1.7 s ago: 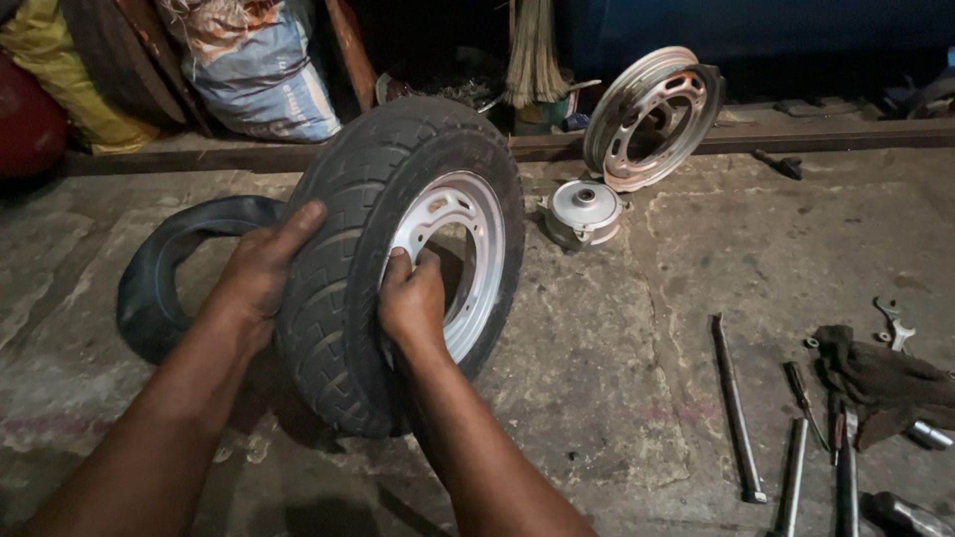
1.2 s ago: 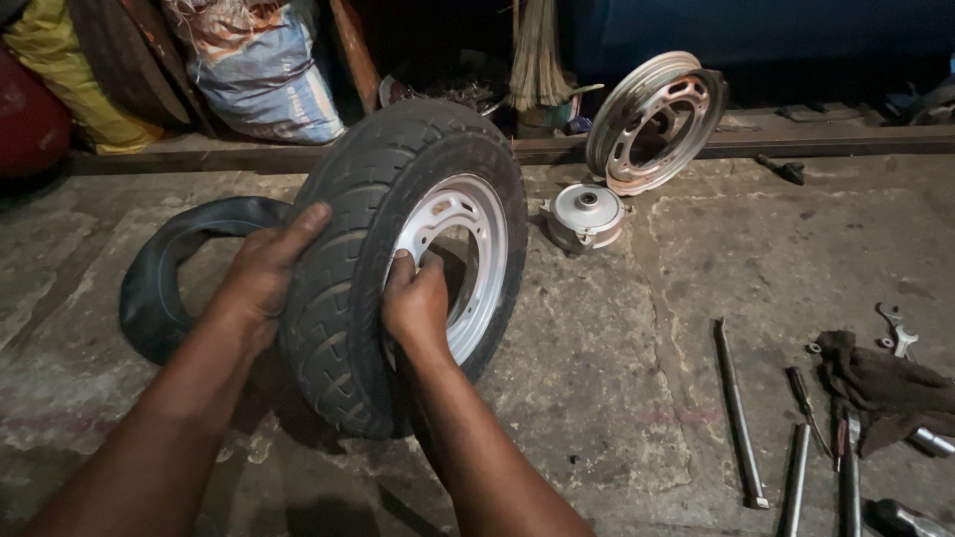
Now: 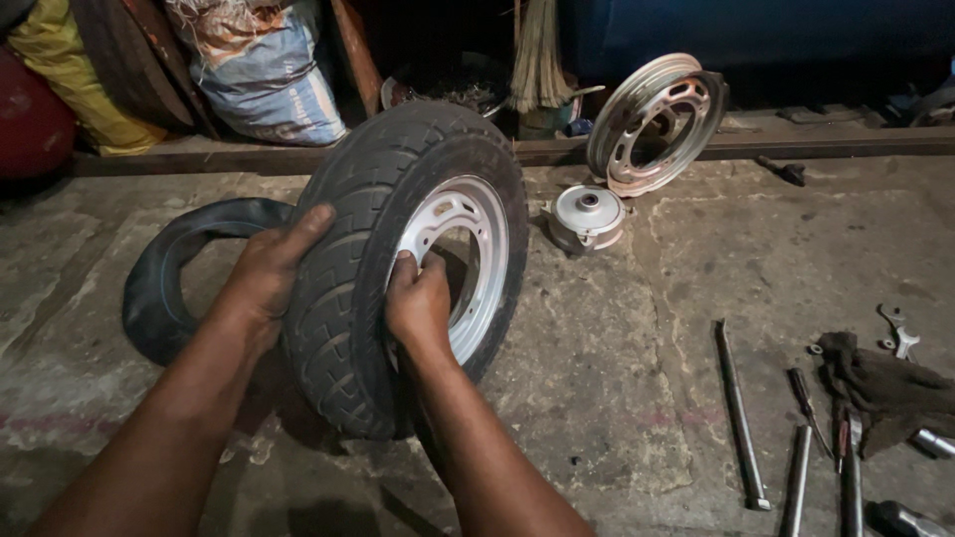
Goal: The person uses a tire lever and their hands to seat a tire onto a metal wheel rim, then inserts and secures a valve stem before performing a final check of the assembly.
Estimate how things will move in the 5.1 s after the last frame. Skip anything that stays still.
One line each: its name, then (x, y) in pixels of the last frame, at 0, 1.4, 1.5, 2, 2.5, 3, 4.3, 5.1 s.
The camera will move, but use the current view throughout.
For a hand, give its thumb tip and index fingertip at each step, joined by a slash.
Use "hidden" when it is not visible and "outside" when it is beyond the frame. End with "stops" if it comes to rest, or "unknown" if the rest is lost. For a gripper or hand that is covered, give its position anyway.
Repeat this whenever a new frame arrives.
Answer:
black tire on silver rim: (409, 270) (408, 272) (411, 277) (412, 280) (418, 276) (417, 270) (423, 276) (573, 326)
black air hose with brass chuck: (422, 437) (425, 431) (431, 434) (417, 401) (434, 432) (411, 407) (433, 438) (597, 526)
left hand: (324, 210)/(335, 248) (324, 216)/(341, 239) (330, 218)/(338, 230) (350, 214)/(302, 228) (332, 210)/(329, 237) (323, 203)/(330, 223) (360, 207)/(353, 246) (729, 381)/(607, 285)
right hand: (407, 251)/(419, 256) (402, 254)/(419, 255) (404, 255)/(416, 256) (406, 259)/(418, 258) (402, 262)/(419, 262) (434, 253)/(396, 279) (421, 270)/(431, 263) (625, 332)/(595, 326)

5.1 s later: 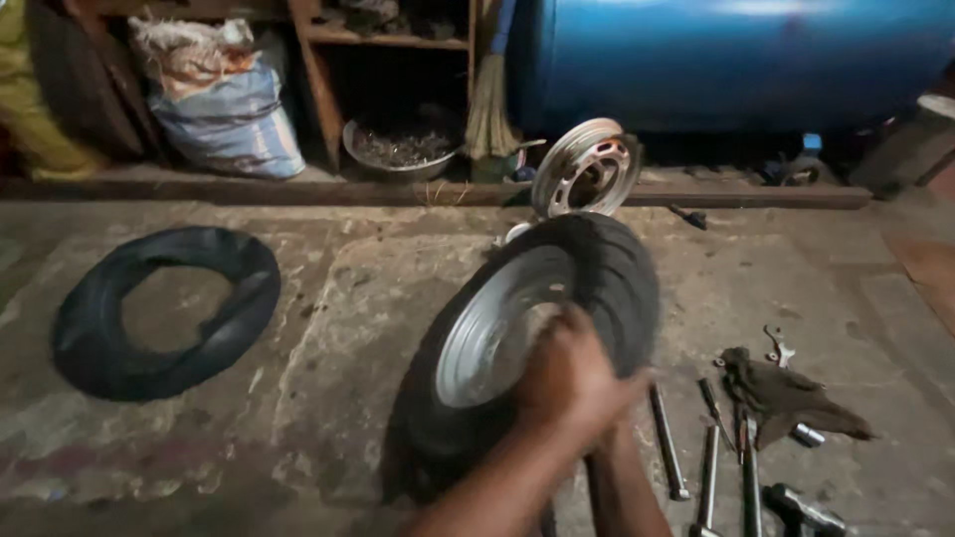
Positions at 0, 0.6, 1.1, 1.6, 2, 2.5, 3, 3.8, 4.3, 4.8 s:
black tire on silver rim: (530, 340) (577, 384) (577, 389) (569, 348) (436, 310) (359, 315) stops
black air hose with brass chuck: (549, 515) hidden hidden hidden (473, 426) (353, 484) hidden hidden hidden (340, 440)
left hand: (650, 377)/(558, 304) (712, 450)/(657, 380) (716, 452)/(659, 387) (703, 374)/(621, 312) (471, 277)/(397, 230) (303, 280)/(262, 264) (288, 286)/(262, 264) (295, 284)/(259, 253) (303, 281)/(248, 250) (307, 276)/(226, 244)
right hand: (572, 346)/(546, 343) (641, 394)/(606, 386) (655, 385)/(613, 378) (631, 335)/(582, 326) (464, 294)/(455, 293) (333, 309)/(353, 308) (324, 310)/(341, 314) (327, 314)/(361, 294) (327, 320)/(358, 292) (336, 306)/(365, 284)

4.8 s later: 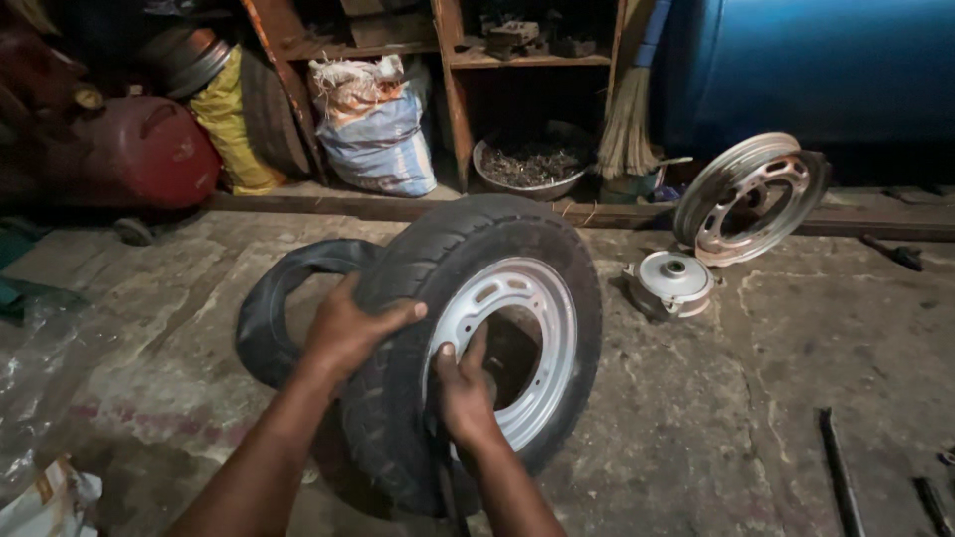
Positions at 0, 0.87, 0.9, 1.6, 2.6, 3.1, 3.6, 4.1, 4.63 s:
black air hose with brass chuck: (445, 485) (468, 505) stops
left hand: (422, 313)/(357, 276) (445, 321)/(372, 253) (447, 322)/(375, 254) (451, 326)/(387, 256) (440, 325)/(374, 259) (443, 325)/(376, 263) (440, 326)/(377, 265) stops
right hand: (449, 343)/(479, 320) (414, 365)/(493, 327) (412, 362)/(495, 324) (416, 362)/(499, 319) (403, 359)/(493, 324) stops

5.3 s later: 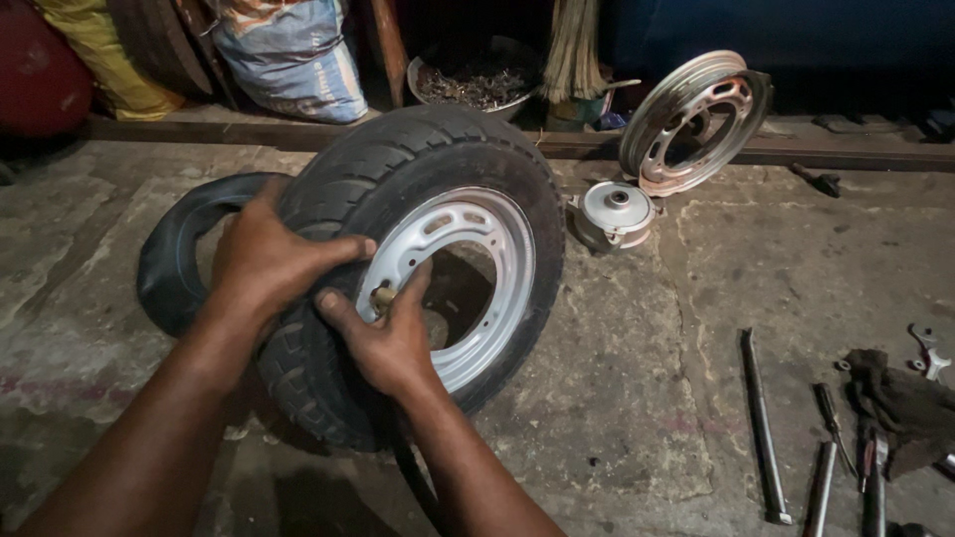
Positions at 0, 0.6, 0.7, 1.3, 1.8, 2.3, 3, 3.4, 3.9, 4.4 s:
black tire on silver rim: (415, 277) (417, 277) (416, 277) (416, 277) (418, 278) (400, 303) (395, 286) (392, 310) (421, 280) (420, 307)
black air hose with brass chuck: (406, 458) (407, 457) (407, 458) (408, 458) (409, 457) (400, 429) (606, 437) (509, 475) (498, 434) (861, 348)
left hand: (371, 255)/(286, 190) (369, 255)/(289, 191) (371, 254)/(288, 190) (372, 254)/(298, 194) (372, 252)/(297, 188) (369, 244)/(274, 192) (291, 207)/(296, 220) (383, 327)/(364, 354) (381, 271)/(367, 296) (391, 313)/(397, 317)
right hand: (328, 298)/(432, 258) (329, 298)/(432, 260) (328, 298)/(433, 260) (330, 296)/(433, 257) (331, 297)/(434, 256) (348, 319)/(399, 269) (776, 370)/(797, 377) (767, 443)/(797, 455) (548, 463)/(544, 442) (861, 395)/(877, 391)

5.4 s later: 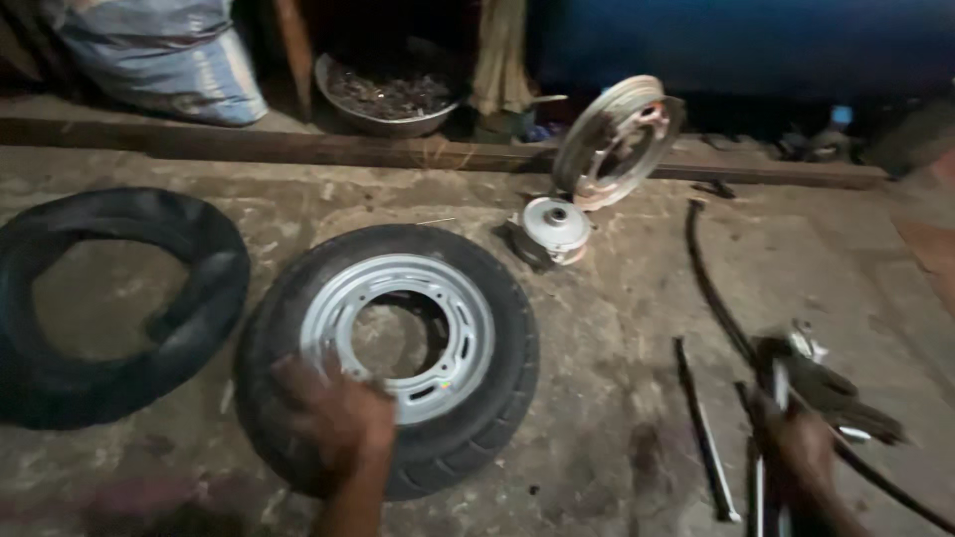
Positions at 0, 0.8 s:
black tire on silver rim: (391, 355) (398, 321)
metal-handled hammer: (779, 391) (551, 188)
left hand: (385, 375)/(315, 352) (439, 368)/(403, 355)
right hand: (759, 402)/(768, 424) (567, 195)/(571, 196)

